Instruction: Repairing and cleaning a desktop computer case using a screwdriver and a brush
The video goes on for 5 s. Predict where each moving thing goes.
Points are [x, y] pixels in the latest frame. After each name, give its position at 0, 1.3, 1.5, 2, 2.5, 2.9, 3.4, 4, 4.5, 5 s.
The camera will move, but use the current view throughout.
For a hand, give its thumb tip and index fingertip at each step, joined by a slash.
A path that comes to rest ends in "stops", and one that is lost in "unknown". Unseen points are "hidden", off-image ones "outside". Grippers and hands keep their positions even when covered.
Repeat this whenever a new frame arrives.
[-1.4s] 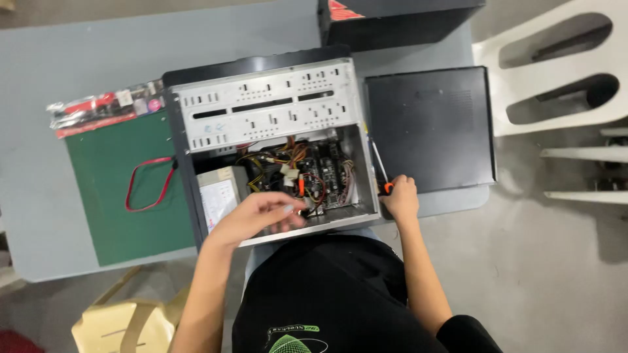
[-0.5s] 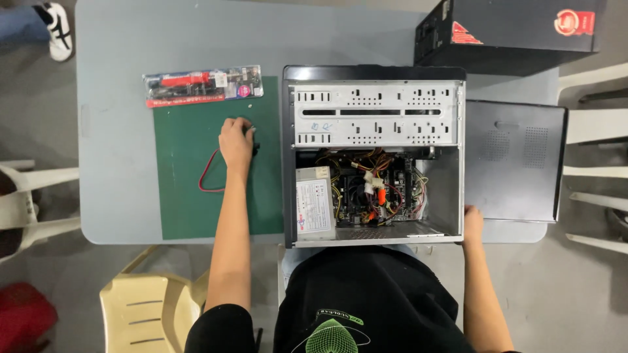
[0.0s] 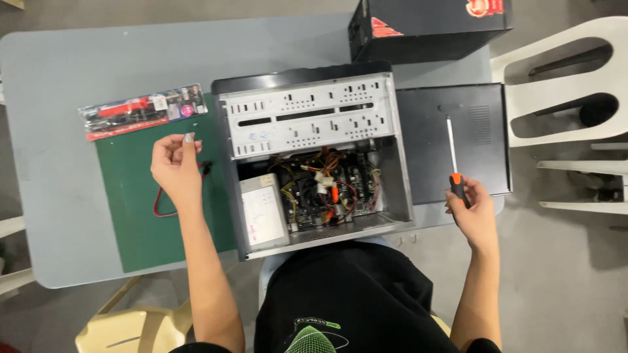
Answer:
orange and black screwdriver: [455, 175] [555, 242] [540, 258] [583, 281] [569, 260] [548, 259] [524, 253] [525, 228] [527, 195] [497, 113]
small silver screw: hidden hidden hidden [413, 232] [409, 225] [405, 235] [405, 239] [411, 222] [425, 197] [436, 116]
left hand: [188, 140]/[184, 139] [362, 214]/[385, 197] [376, 223]/[374, 215] [403, 229]/[410, 224] [398, 223]/[407, 221] [399, 233]/[404, 234] [405, 242]/[408, 243] [415, 224]/[421, 227] [396, 165]/[403, 170] [394, 158]/[363, 146]
right hand: [446, 192]/[457, 180] [592, 238]/[588, 214] [543, 238]/[546, 234] outside/[624, 268] outside/[596, 244] [596, 279]/[562, 249] [556, 266]/[537, 240] [546, 231]/[539, 212] [551, 193]/[545, 176] [504, 106]/[507, 92]

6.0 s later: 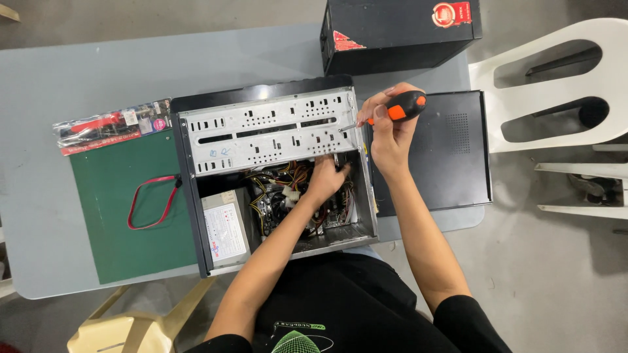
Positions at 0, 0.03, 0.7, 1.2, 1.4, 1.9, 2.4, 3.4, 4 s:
orange and black screwdriver: [383, 116] [383, 116] [367, 120] [366, 118] [368, 115] [362, 109] [368, 108] [372, 112] [365, 107]
left hand: [349, 165]/[336, 160] [349, 165]/[336, 160] [354, 164]/[337, 160] [348, 130]/[342, 130] [346, 124]/[357, 128] [345, 126]/[352, 125] [343, 128]/[350, 130] [345, 131]/[353, 129] [340, 129]/[351, 134]
right hand: [382, 108]/[389, 96] [383, 109]/[388, 95] [331, 116]/[368, 107] [334, 111]/[369, 113] [350, 127]/[363, 89] [344, 121]/[358, 91] [340, 103]/[404, 115] [348, 112]/[381, 116] [357, 117]/[373, 105]

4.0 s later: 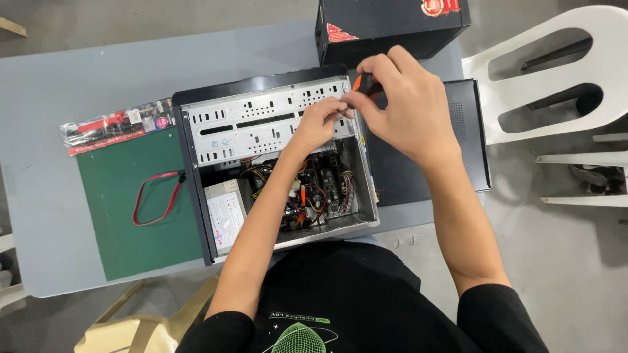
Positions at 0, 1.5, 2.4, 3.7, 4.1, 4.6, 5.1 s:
orange and black screwdriver: [359, 87] [340, 85] [364, 99] [341, 87] [344, 87] [359, 98] [434, 106]
left hand: [337, 115]/[347, 118] [327, 114]/[345, 117] [341, 109]/[349, 122] [329, 110]/[343, 121] [329, 110]/[343, 120] [336, 110]/[345, 123] [314, 106]/[325, 93]
right hand: [351, 91]/[365, 77] [402, 296]/[394, 264] [366, 124]/[395, 56] [379, 256]/[367, 266] [407, 247]/[412, 258] [350, 107]/[363, 79] [444, 111]/[471, 102]

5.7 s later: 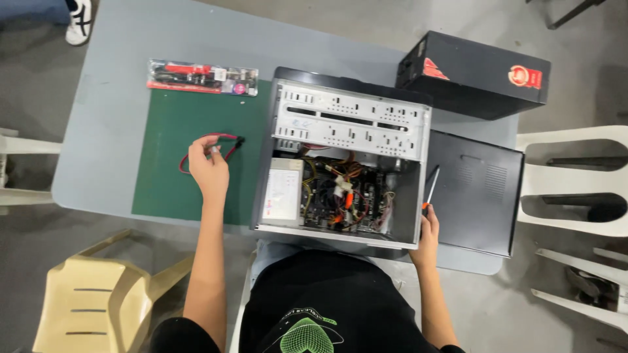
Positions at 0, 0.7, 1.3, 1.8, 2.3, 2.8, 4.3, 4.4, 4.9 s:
red SATA cable: [210, 153] [203, 163] [284, 178] [360, 255] [326, 211] [332, 208] [353, 231] [349, 235] [358, 216]
left hand: [212, 149]/[215, 140] [230, 159]/[222, 146] [264, 140]/[270, 147] [380, 228]/[375, 235] [358, 178]/[356, 190] [352, 198]/[367, 189] [341, 222]/[355, 202] [336, 226]/[352, 208] [381, 175]/[380, 179]
right hand: [409, 232]/[419, 215] [408, 230]/[428, 218] [459, 222]/[461, 215] [422, 212]/[403, 210] [364, 216]/[373, 214] [369, 195]/[364, 198] [389, 189]/[387, 193] [386, 192]/[385, 193] [381, 201]/[372, 193]

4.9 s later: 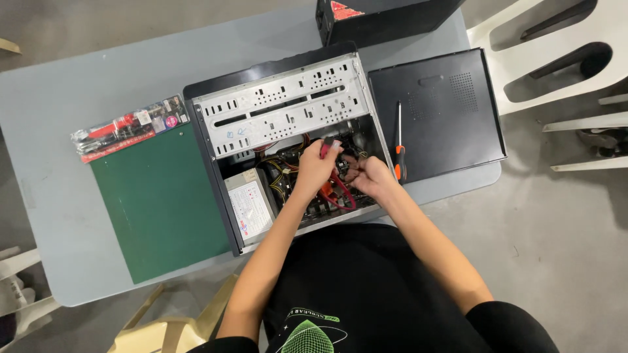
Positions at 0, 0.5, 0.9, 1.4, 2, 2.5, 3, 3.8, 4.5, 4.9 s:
red SATA cable: [339, 188] [342, 175] stops
left hand: [336, 142]/[338, 146] [357, 126]/[336, 131] [361, 130]/[340, 136] [363, 132]/[347, 141] [355, 130]/[340, 141] [351, 126]/[331, 133] [355, 128]/[331, 134] [360, 125]/[333, 133] [360, 126]/[334, 134] [355, 130]/[332, 134]
right hand: [357, 161]/[345, 158] [366, 140]/[346, 149] [358, 146]/[349, 148] [356, 148]/[348, 144] [361, 145]/[353, 146] [356, 147]/[355, 147] [356, 145]/[354, 142] [354, 145]/[352, 142] [355, 148]/[354, 147] [353, 147]/[352, 148]

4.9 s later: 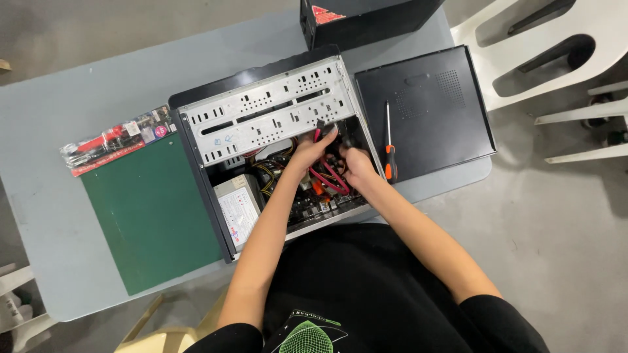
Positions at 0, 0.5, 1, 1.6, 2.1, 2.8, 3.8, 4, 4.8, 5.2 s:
red SATA cable: [330, 175] [330, 173] [330, 171] [330, 171] [331, 172] [322, 182] [330, 200] [331, 209] [346, 185] [340, 183]
left hand: [338, 131]/[318, 137] [333, 135]/[313, 140] [337, 133]/[315, 141] [337, 131]/[316, 140] [342, 133]/[320, 136] [332, 143]/[321, 141] [321, 180]/[321, 163] [317, 179]/[323, 168] [318, 152]/[315, 150] [315, 148]/[314, 146]
right hand: [340, 149]/[339, 149] [341, 151]/[339, 155] [340, 152]/[339, 152] [338, 150]/[336, 143] [338, 150]/[337, 140] [343, 153]/[338, 152] [351, 159]/[336, 168] [353, 161]/[339, 171] [394, 181]/[381, 180] [383, 198]/[378, 194]

